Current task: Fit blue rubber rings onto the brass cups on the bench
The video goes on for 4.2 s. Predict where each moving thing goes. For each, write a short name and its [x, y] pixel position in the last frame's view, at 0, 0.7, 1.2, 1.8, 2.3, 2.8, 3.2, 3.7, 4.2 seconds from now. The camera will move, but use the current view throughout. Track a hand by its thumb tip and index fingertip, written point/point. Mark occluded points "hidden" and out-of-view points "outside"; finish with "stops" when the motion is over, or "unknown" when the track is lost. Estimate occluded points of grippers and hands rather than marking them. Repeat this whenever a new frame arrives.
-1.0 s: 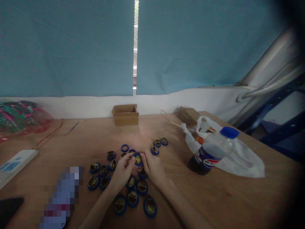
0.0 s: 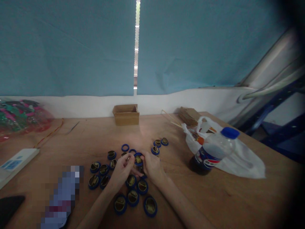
left hand: [136, 155]/[139, 157] [136, 154]/[139, 155] [136, 156]/[138, 156] [137, 157]/[139, 157] [133, 154]/[137, 157] [135, 155]/[138, 158] [136, 158]/[139, 152] [136, 158]/[139, 152] [136, 159]/[137, 151]

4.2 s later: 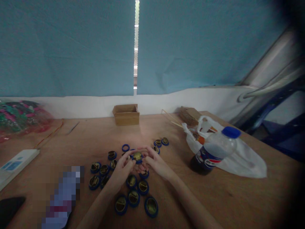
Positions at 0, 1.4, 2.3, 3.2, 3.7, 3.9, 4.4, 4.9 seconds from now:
brass cup with blue rubber ring: [137, 157] [122, 150] [122, 151] [121, 151] [133, 156] [134, 158] [135, 159] [135, 160]
left hand: [137, 159]/[137, 151] [126, 149]/[122, 143] [127, 149]/[123, 146] [126, 148]/[124, 147] [140, 161]/[135, 153] [141, 163]/[135, 153] [142, 167]/[135, 154] [143, 167]/[135, 156]
right hand: [144, 160]/[139, 150] [143, 151]/[142, 151] [144, 154]/[145, 153] [148, 145]/[149, 149] [147, 147]/[145, 150] [145, 148]/[145, 152] [144, 151]/[144, 156] [140, 155]/[141, 162]

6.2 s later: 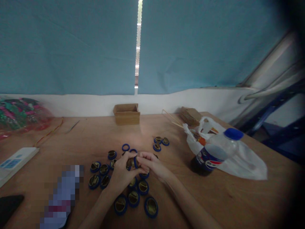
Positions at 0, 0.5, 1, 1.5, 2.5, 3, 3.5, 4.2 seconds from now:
brass cup with blue rubber ring: [136, 162] [134, 162] [133, 162] [136, 160] [136, 163] [140, 157] [163, 155] [164, 158]
left hand: [142, 169]/[137, 159] [139, 165]/[136, 158] [138, 164]/[136, 160] [140, 167]/[137, 153] [136, 167]/[138, 159] [136, 164]/[138, 151] [132, 158]/[136, 155] [132, 158]/[137, 154]
right hand: [137, 157]/[141, 165] [137, 155]/[139, 162] [137, 157]/[140, 165] [139, 157]/[141, 156] [133, 166]/[139, 160] [144, 155]/[140, 156] [163, 149]/[160, 147] [165, 152]/[163, 151]

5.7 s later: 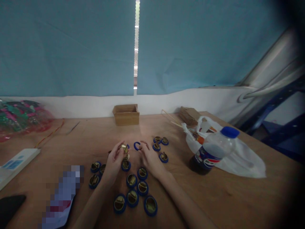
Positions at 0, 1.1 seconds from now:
left hand: [124, 148]/[124, 141] [133, 153]/[135, 148]
right hand: [141, 151]/[138, 149] [137, 157]/[134, 146]

